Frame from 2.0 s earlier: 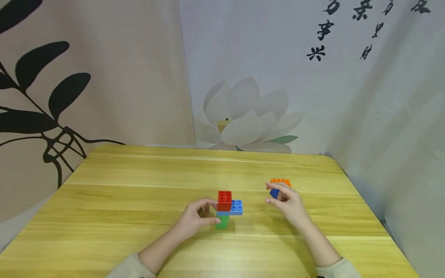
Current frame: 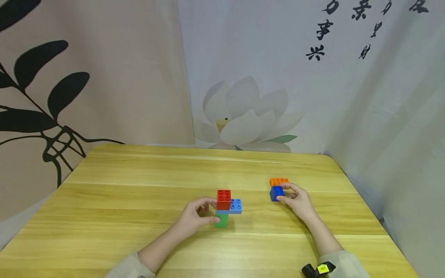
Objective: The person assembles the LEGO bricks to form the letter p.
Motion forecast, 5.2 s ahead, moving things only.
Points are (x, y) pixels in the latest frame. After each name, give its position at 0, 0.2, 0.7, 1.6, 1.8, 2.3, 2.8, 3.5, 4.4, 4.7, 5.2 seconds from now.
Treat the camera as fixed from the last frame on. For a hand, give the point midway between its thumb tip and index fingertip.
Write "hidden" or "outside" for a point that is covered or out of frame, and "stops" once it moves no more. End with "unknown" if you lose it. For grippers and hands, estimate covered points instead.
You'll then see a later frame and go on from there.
dark blue square LEGO brick: (277, 194) (277, 193) (277, 191) (270, 189) (267, 189) (261, 192) (252, 196) (244, 199) stops
left hand: (216, 211) (216, 210) (216, 206) (217, 201) stops
right hand: (274, 191) (274, 191) (274, 188) (268, 187) (266, 187) (260, 191) (250, 195) (242, 198) (239, 199) (240, 198) (253, 190)

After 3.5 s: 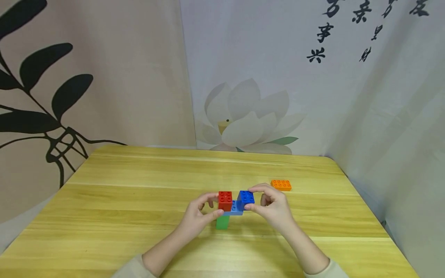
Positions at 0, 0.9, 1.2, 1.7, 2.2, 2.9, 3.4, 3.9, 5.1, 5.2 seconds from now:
right hand: (243, 199) (241, 200) (241, 199) (254, 191) (271, 181) (282, 181) stops

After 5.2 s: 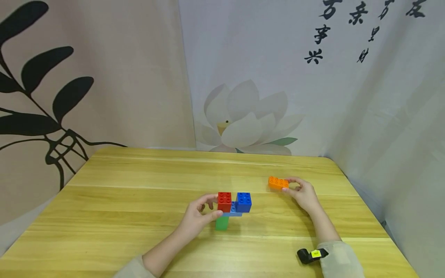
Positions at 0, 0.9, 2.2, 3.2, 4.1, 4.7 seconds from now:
orange rectangular LEGO brick: (279, 184) (265, 175) (241, 184) (230, 192) stops
right hand: (279, 184) (268, 177) (246, 187) (234, 194) stops

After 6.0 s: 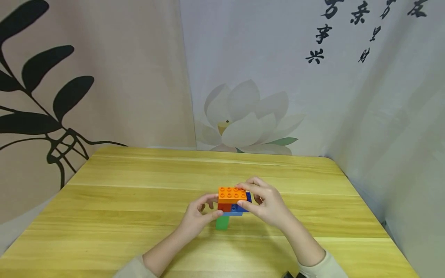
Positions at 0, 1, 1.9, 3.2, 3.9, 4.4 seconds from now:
dark blue square LEGO brick: (245, 206) (245, 204) (244, 202) (240, 193) (241, 196) (240, 198)
orange rectangular LEGO brick: (232, 195) (232, 195) (233, 190) (229, 182) (231, 186) (231, 188)
right hand: (232, 195) (242, 199) (243, 196) (237, 186) (237, 190) (237, 192)

